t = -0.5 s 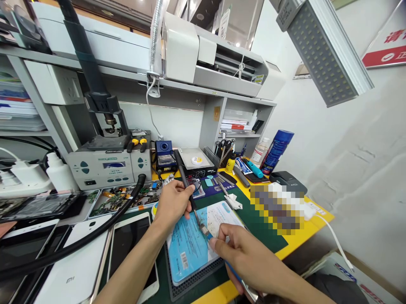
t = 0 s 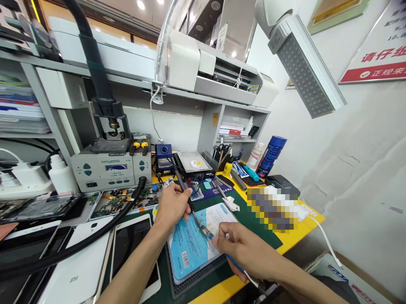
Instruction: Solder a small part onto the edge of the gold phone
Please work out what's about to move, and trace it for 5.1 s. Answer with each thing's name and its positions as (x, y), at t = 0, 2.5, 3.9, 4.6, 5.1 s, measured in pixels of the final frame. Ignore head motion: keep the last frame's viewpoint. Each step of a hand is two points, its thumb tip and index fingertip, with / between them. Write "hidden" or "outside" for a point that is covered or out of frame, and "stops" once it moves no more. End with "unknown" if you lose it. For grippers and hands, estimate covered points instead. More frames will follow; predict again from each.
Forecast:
blue-handled brush: (227, 256) (224, 246) (221, 243) stops

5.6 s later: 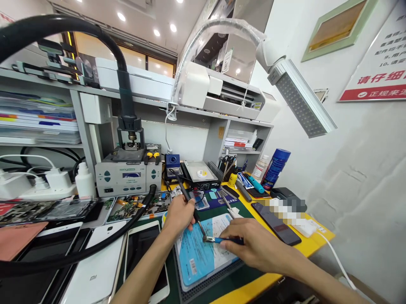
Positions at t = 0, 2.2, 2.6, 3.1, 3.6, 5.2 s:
black soldering iron: (188, 198) hidden (187, 202) (194, 207) (192, 207) (190, 212)
blue-handled brush: (232, 241) (230, 258) (231, 260) (231, 263) (225, 264) (214, 254)
right hand: (221, 243)/(222, 247) (225, 253)/(226, 264) (228, 259)/(230, 271) (226, 255)/(227, 265) (222, 257)/(223, 267) (221, 273)/(216, 274)

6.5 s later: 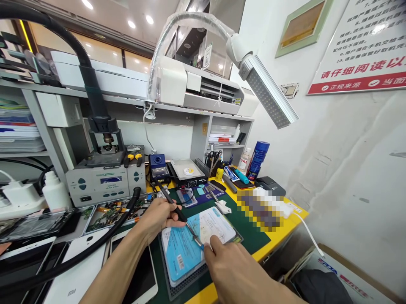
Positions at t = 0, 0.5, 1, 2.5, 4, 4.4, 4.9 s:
black soldering iron: (178, 211) (178, 211) (178, 211) hidden (178, 207) (179, 197) (181, 194)
blue-handled brush: (204, 249) (214, 262) (209, 255) (216, 246) (218, 250) (239, 240) (222, 247)
right hand: (215, 270)/(210, 263) (208, 251)/(204, 253) (210, 254)/(205, 260) (213, 241)/(210, 245) (217, 242)/(213, 247) (229, 221)/(221, 222) (220, 240)/(211, 241)

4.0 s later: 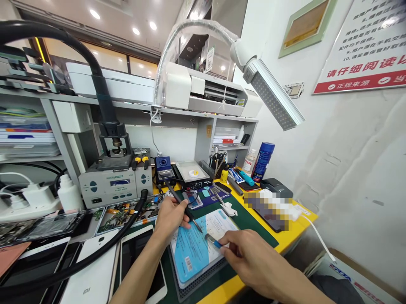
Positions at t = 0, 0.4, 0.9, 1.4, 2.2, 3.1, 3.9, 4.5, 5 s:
black soldering iron: (185, 209) (186, 199) (188, 195) (189, 197) (188, 201) (189, 202) (192, 200) (190, 203) (187, 201)
blue-handled brush: (226, 252) (246, 242) (229, 250) (230, 251) (236, 249) (237, 252) (235, 252) (225, 255) (220, 249)
left hand: (189, 197)/(187, 197) (185, 191)/(187, 185) (188, 190)/(191, 181) (190, 190)/(192, 182) (189, 190)/(189, 187) (195, 191)/(191, 189) (200, 196)/(191, 191) (199, 197)/(189, 193) (195, 197)/(191, 197)
right hand: (224, 244)/(220, 249) (236, 223)/(228, 223) (228, 242)/(219, 243) (230, 236)/(218, 244) (233, 234)/(223, 241) (233, 236)/(222, 243) (233, 238)/(222, 243) (218, 251)/(207, 245) (223, 250)/(215, 256)

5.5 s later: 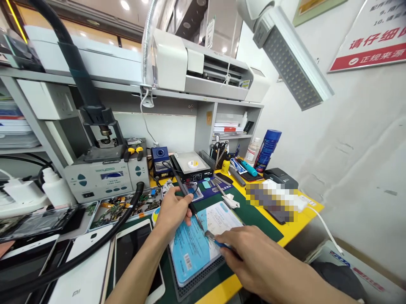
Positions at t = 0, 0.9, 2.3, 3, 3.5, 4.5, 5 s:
black soldering iron: (187, 194) (188, 200) (179, 191) (201, 195) (177, 180) (223, 173) (211, 170)
blue-handled brush: (228, 248) (225, 244) (233, 200) stops
left hand: (193, 191)/(190, 190) (193, 189)/(193, 189) (182, 184)/(179, 182) (207, 183)/(206, 186) (188, 176)/(185, 180) (224, 176)/(218, 177) (171, 210)/(166, 204)
right hand: (225, 248)/(220, 253) (224, 246)/(219, 252) (235, 189)/(235, 193) (207, 171)/(211, 186) (214, 171)/(209, 176) (232, 162)/(220, 179) (218, 162)/(214, 165)

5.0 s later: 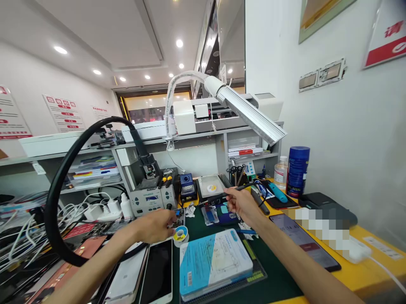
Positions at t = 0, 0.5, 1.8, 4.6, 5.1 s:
black soldering iron: (219, 197) (222, 198) (211, 217) (218, 208) (222, 197)
small solder wire spool with blue and yellow label: (180, 236) (181, 233) (175, 212) (173, 211) (165, 209)
left hand: (179, 230)/(178, 224) (183, 232)/(184, 227) (177, 206)/(173, 212) (173, 209)/(172, 207) (165, 208)/(163, 205)
right hand: (224, 189)/(222, 191) (230, 189)/(228, 191) (194, 221)/(195, 210) (206, 206)/(204, 205) (222, 192)/(220, 195)

